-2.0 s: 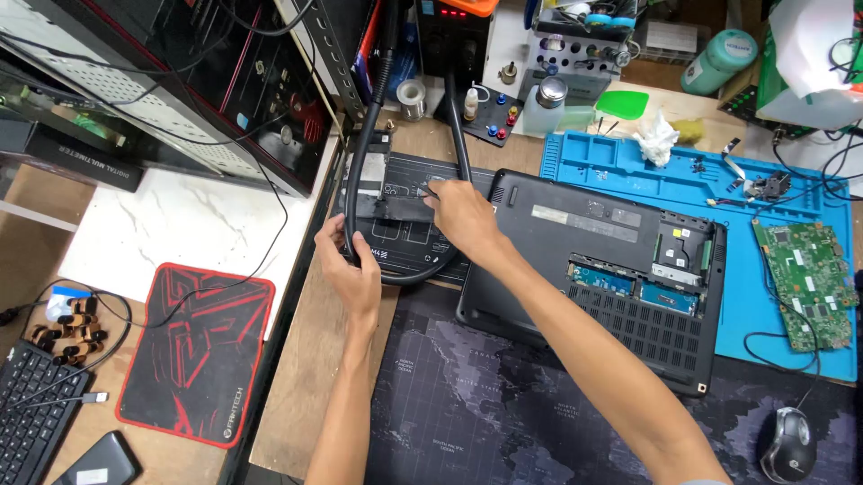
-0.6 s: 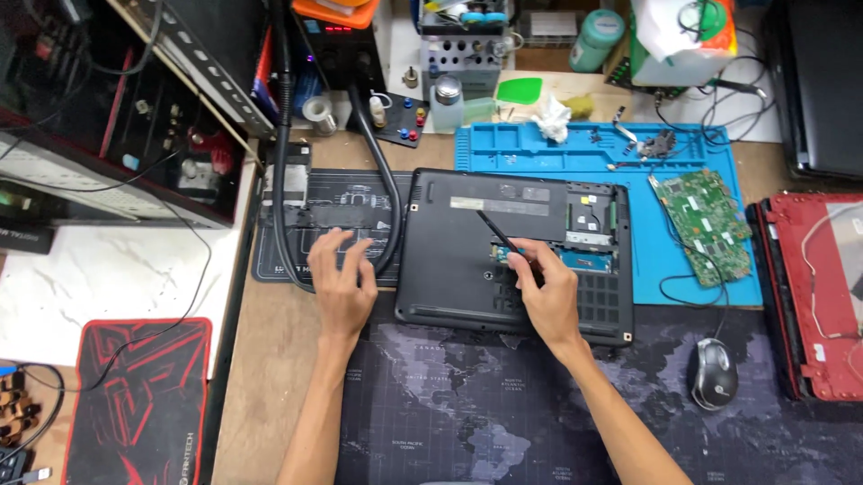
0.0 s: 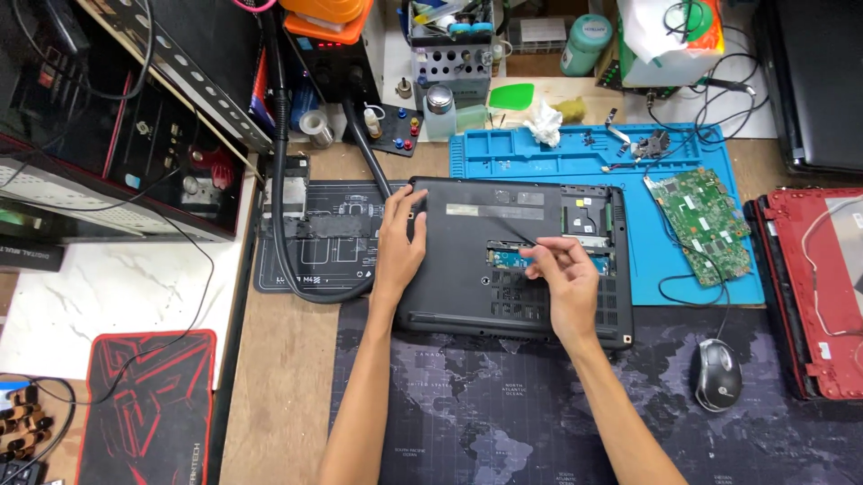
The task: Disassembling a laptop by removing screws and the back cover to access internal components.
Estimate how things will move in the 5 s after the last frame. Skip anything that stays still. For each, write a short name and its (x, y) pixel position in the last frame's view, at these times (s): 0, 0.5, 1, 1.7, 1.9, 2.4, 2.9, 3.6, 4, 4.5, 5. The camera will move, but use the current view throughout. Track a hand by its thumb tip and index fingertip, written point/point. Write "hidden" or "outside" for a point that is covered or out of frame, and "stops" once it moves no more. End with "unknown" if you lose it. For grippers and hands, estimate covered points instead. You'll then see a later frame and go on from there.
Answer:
thin black tweezers: (520, 236) (491, 110) (436, 71) hidden hidden hidden hidden hidden hidden hidden hidden
black screwdriver with blue cap: hidden hidden hidden (424, 85) (423, 76) (583, 199) (637, 324) (625, 258) (454, 261) (382, 294) (371, 288)
left hand: (421, 216)/(426, 192) (415, 214)/(425, 200) (411, 213)/(422, 201) (409, 212)/(422, 200) (409, 213)/(421, 200) (417, 226)/(424, 210) (430, 248)/(432, 240) (377, 277)/(391, 266) (377, 295)/(393, 285) (377, 299)/(390, 296) (386, 304)/(394, 302)
right hand: (537, 249)/(538, 242) (509, 108)/(512, 105) (445, 67)/(445, 71) (430, 84)/(427, 74) (415, 77)/(422, 68) (581, 194)/(572, 191) (621, 317)/(628, 309) (618, 264)/(624, 253) (446, 271)/(471, 232) (386, 299)/(387, 284) (372, 294)/(366, 290)

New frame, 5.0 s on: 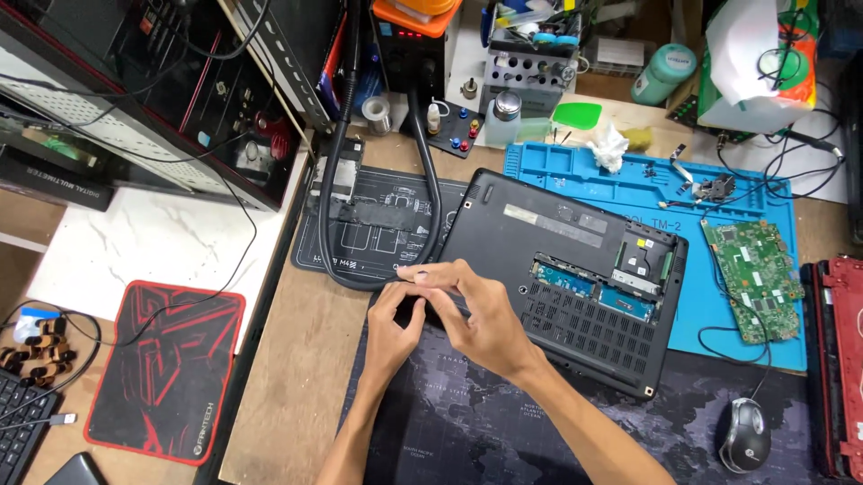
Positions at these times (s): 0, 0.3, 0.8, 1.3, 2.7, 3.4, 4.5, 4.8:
right hand: (421, 289)/(417, 283) (418, 288)/(411, 285) (413, 299)/(419, 290) (405, 304)/(414, 284) (422, 296)/(421, 289) stops

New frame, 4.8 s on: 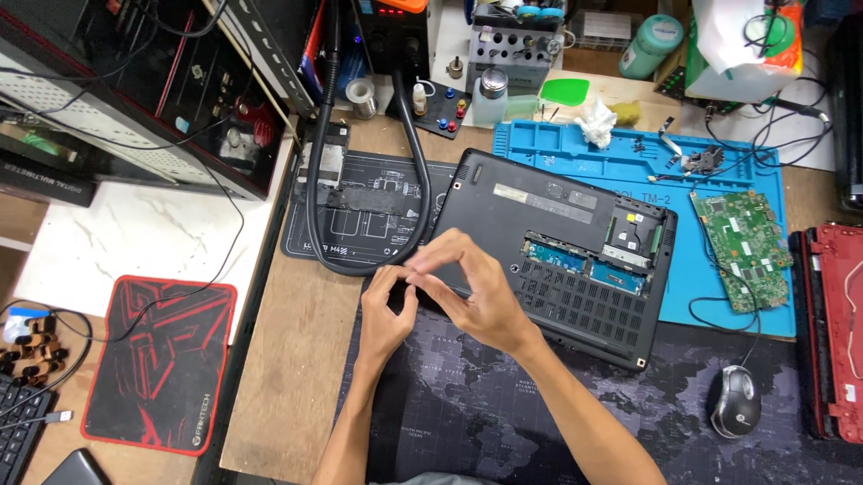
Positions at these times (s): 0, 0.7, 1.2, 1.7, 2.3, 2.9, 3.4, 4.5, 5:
black screwdriver with blue cap: (417, 267) (415, 260) hidden hidden (579, 241) (656, 307) (673, 303) (637, 285) (636, 284)
left hand: (409, 285)/(416, 282) (411, 289)/(419, 284) (417, 285)/(421, 285) (422, 285)/(423, 279) (413, 275)/(416, 277) (432, 265)/(434, 267) (443, 278)/(443, 279) (510, 162)/(506, 160) (520, 164)/(512, 156)
right hand: (414, 282)/(418, 270) (409, 287)/(412, 261) (419, 277)/(414, 264) (423, 266)/(416, 247) (560, 229)/(547, 233) (667, 272)/(648, 294) (707, 267)/(674, 284) (670, 254)/(637, 263) (669, 253)/(636, 263)

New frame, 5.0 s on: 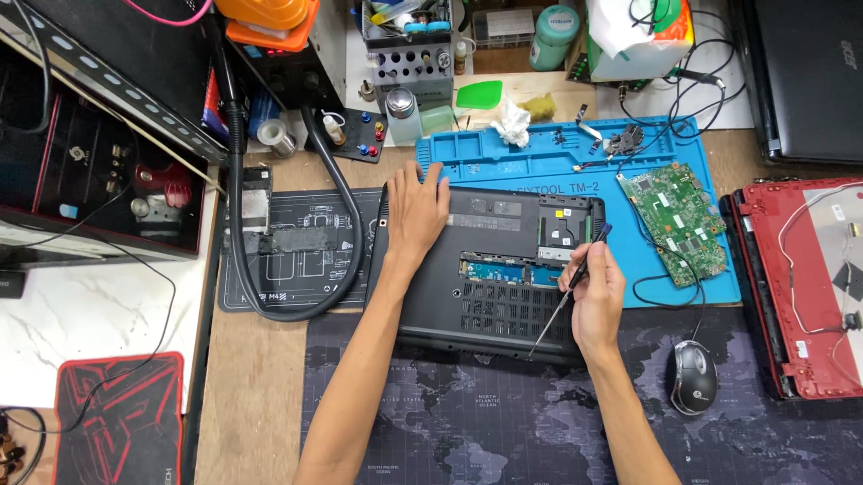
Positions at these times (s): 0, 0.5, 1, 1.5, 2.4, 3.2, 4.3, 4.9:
black screwdriver with blue cap: (574, 280) (594, 256) (693, 181) (657, 171) (657, 171) (664, 170) (657, 173) (646, 177)
left hand: (446, 178)/(439, 171) (442, 178)/(439, 179) (445, 182)/(436, 187) (448, 181)/(434, 189) (457, 186)/(451, 193) (547, 223)/(544, 201) stops
right hand: (599, 245)/(572, 259) (635, 241)/(613, 240) (716, 173)/(765, 168) (671, 161)/(707, 144) (661, 156)/(693, 140) (671, 150)/(687, 145) (671, 152)/(693, 144) (652, 162)/(671, 159)

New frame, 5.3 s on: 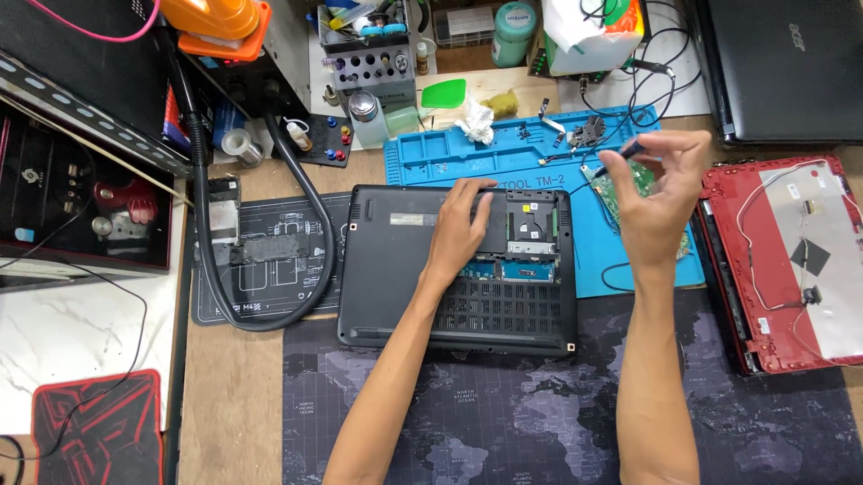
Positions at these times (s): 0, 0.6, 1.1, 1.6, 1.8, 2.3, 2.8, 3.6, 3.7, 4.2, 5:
black laptop with open underside panels: (460, 269) (460, 269) (460, 269) (460, 269) (460, 269) (460, 269) (460, 269) (462, 270) (463, 271) (461, 282) (462, 288)
black screwdriver with blue cap: (605, 167) (595, 164) (577, 158) (588, 159) (610, 156) (614, 159) (630, 262) (596, 298) (593, 298) (600, 293) (552, 196)
left hand: (490, 197)/(498, 184) (492, 197)/(501, 188) (495, 203)/(501, 203) (456, 182)/(455, 178) (413, 175)/(411, 176) (427, 186)/(417, 163) (453, 273)/(443, 230) (386, 294)/(371, 264) (379, 282)/(364, 254) (365, 269)/(348, 256) (377, 347)/(344, 332)
right hand: (611, 148)/(639, 140) (592, 157)/(619, 127) (592, 147)/(643, 127) (610, 146)/(660, 132) (630, 145)/(682, 132) (635, 144)/(694, 124) (637, 251)/(677, 229) (569, 288)/(576, 282) (566, 285)/(576, 283) (571, 284)/(578, 284) (522, 196)/(555, 215)

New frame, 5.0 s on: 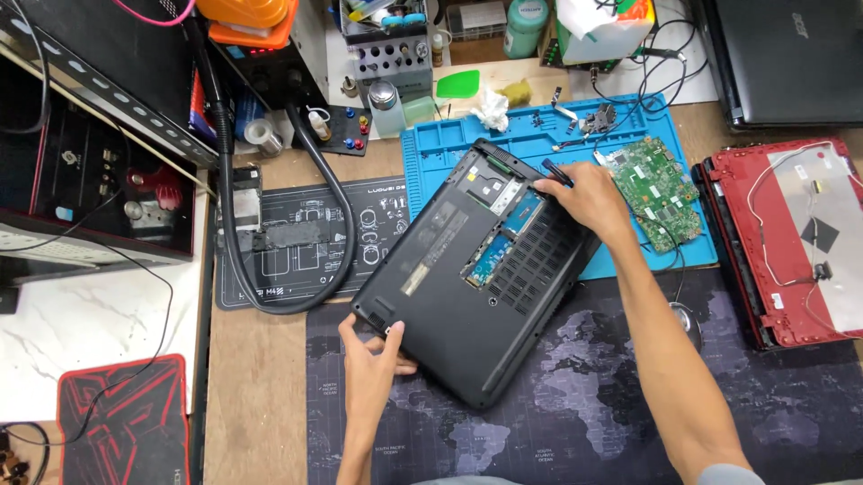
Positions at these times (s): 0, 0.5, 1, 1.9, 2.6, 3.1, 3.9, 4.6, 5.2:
black screwdriver with blue cap: (565, 179) (590, 168) (690, 184) (653, 178) (651, 183) (645, 185) (648, 182) (653, 177) (651, 188)
left hand: (399, 325)/(364, 313) (382, 336)/(385, 353) (533, 263)/(529, 259) (593, 227)/(597, 217) stops
right hand: (535, 180)/(568, 198) (576, 161)/(580, 180) (711, 172)/(751, 158) (662, 153)/(690, 153) (666, 167)/(689, 162) (650, 169)/(686, 155) (667, 165)/(698, 158) (675, 160)/(697, 150) (659, 180)/(694, 167)

